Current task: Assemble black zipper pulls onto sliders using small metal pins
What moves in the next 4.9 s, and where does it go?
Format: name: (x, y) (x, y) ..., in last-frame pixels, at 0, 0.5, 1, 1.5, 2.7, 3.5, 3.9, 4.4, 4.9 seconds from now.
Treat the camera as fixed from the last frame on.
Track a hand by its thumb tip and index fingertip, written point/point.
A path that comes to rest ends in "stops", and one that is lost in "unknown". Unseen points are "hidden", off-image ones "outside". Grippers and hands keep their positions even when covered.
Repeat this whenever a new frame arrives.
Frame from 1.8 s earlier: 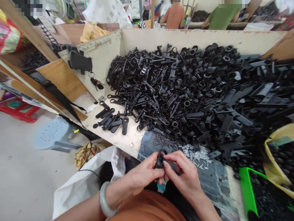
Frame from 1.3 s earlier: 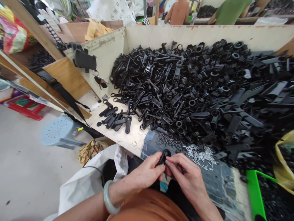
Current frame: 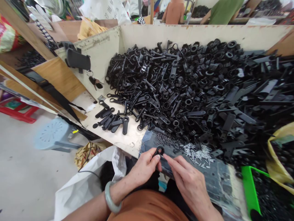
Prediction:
black plastic ring-ended lever: (158, 154) (158, 154) (157, 154) (156, 153) (155, 152) (153, 149) (152, 148) (158, 147) (161, 152)
thin metal pick tool: (164, 157) (164, 157) (161, 158) (161, 156) (161, 156) (159, 155) (176, 148) (201, 138) hidden
right hand: (174, 164)/(163, 156) (175, 165)/(164, 156) (173, 170)/(161, 159) (168, 163)/(159, 154) (167, 162)/(159, 155) (167, 162)/(158, 157) (179, 163)/(170, 155) (204, 139)/(202, 140) (189, 163)/(183, 162)

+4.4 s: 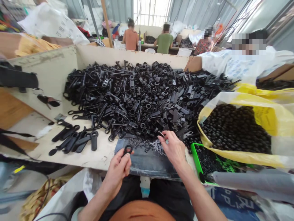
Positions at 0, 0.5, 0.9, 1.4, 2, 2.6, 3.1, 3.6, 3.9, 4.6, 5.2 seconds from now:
black plastic ring-ended lever: (127, 152) (130, 156) (124, 153) (129, 152) (132, 151) (135, 154) (133, 158) (135, 163) (135, 153) (105, 153) (91, 138)
flat black plastic cover piece: hidden (145, 153) (133, 161) (134, 160) (133, 156) hidden hidden hidden hidden hidden hidden
thin metal pick tool: (161, 134) hidden hidden hidden hidden hidden hidden (155, 151) hidden hidden hidden
left hand: (133, 152)/(132, 153) (133, 151)/(133, 148) (132, 150)/(129, 145) (133, 151)/(136, 151) (136, 151)/(138, 150) (137, 154)/(141, 153) (135, 159)/(139, 152) (124, 153)/(135, 148) (127, 144)/(135, 149) (107, 152)/(109, 152) (93, 148)/(99, 152)
right hand: (162, 134)/(163, 135) (150, 156)/(149, 158) (140, 166)/(135, 158) (140, 168)/(135, 162) (139, 167)/(135, 161) (137, 157)/(137, 154) (140, 152)/(137, 149) (140, 154)/(138, 157) (143, 148)/(142, 152) (144, 157)/(141, 156) (136, 151)/(132, 152)

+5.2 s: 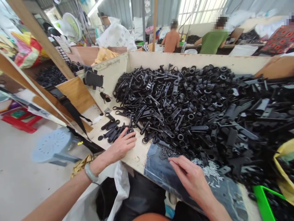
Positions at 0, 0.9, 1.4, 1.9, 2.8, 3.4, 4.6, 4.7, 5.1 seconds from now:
black plastic ring-ended lever: (128, 133) (134, 142) stops
black plastic ring-ended lever: hidden (165, 171) (166, 162) (163, 168) (171, 182) (174, 182) (172, 180) stops
black plastic ring insert: hidden hidden hidden (190, 154) (178, 174) (177, 178) (175, 175) stops
thin metal pick tool: hidden hidden (182, 140) (186, 150) (199, 183) (201, 196) (191, 175) stops
left hand: (129, 144)/(133, 149) (172, 170)/(174, 174) (175, 166)/(173, 159) (168, 157)/(172, 161) (173, 180)/(184, 173) (182, 184)/(181, 185) (175, 189)/(175, 171) (183, 194)/(181, 188) (181, 190)/(176, 186)
right hand: (174, 163)/(168, 163) (180, 166)/(172, 161) (181, 144)/(181, 140) (193, 151)/(184, 147) (185, 174)/(178, 170) (185, 185)/(180, 180) (179, 175)/(175, 170) (179, 174)/(173, 168) (179, 175)/(172, 168)

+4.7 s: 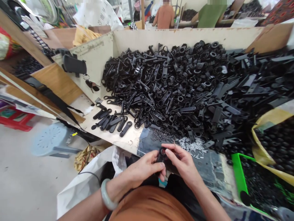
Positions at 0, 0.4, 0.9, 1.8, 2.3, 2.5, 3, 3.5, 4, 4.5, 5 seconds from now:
black plastic ring-ended lever: (161, 157) (159, 158) (160, 160) (150, 139) (148, 139) (149, 140) (150, 143) (155, 145) (159, 151) stops
thin metal pick tool: (175, 150) (174, 151) (172, 156) (162, 140) (174, 140) (173, 141) (172, 145) (177, 150) (182, 153) (176, 157) (175, 157)
tiny dark metal spring: hidden hidden hidden hidden (164, 142) (161, 142) (161, 147) (165, 148) (170, 150) hidden hidden
left hand: (168, 166)/(168, 162) (166, 163)/(163, 161) (166, 162)/(165, 164) (150, 140)/(149, 141) (155, 139)/(154, 143) (160, 140)/(158, 144) (162, 144)/(158, 147) (165, 146)/(155, 151) (170, 151)/(167, 153) (168, 164)/(164, 157) (168, 163)/(164, 157)
right hand: (165, 150)/(161, 147) (165, 151)/(160, 147) (164, 156)/(158, 149) (160, 138)/(160, 143) (165, 141)/(163, 143) (163, 142)/(161, 143) (163, 145)/(161, 148) (167, 150)/(165, 149) (172, 152)/(170, 149) (166, 154)/(163, 151) (165, 154)/(163, 151)

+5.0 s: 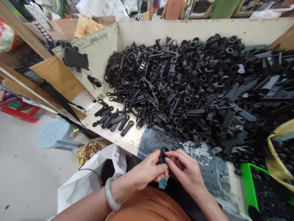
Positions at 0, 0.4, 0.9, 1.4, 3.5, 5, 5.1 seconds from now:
black plastic ring-ended lever: (162, 157) (162, 157) (160, 154) (158, 153) (157, 155) (158, 144) (156, 142)
thin metal pick tool: (178, 163) (179, 164) (174, 164) (165, 158) hidden hidden hidden
left hand: (170, 169)/(166, 161) (166, 165)/(167, 165) (165, 157)/(164, 162) (163, 155)/(162, 159) (160, 157)/(162, 156) (163, 145)/(163, 140) (160, 139)/(162, 139)
right hand: (168, 158)/(165, 155) (168, 158)/(165, 163) (168, 159)/(161, 157) (174, 166)/(164, 154) (166, 168)/(162, 167) (175, 163)/(167, 157) (175, 168)/(167, 164)

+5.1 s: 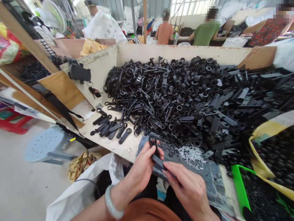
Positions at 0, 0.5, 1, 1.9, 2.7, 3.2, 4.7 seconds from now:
black plastic ring-ended lever: (154, 147) (159, 149) (160, 146) (157, 161) (161, 154) (113, 132) (120, 131)
flat black plastic cover piece: (158, 161) (163, 155) (161, 150) hidden hidden hidden hidden
thin metal pick tool: hidden hidden hidden (166, 159) (155, 151) (150, 146) (163, 150)
left hand: (157, 144)/(159, 144) (162, 148)/(166, 148) (167, 150)/(166, 150) (159, 170)/(163, 168) (160, 156)/(157, 164) (118, 132)/(113, 129) (140, 142)/(143, 145)
right hand: (172, 171)/(165, 168) (171, 165)/(167, 162) (170, 166)/(165, 162) (154, 163)/(153, 165) (163, 158)/(164, 143) (146, 145)/(144, 144) (160, 149)/(157, 150)

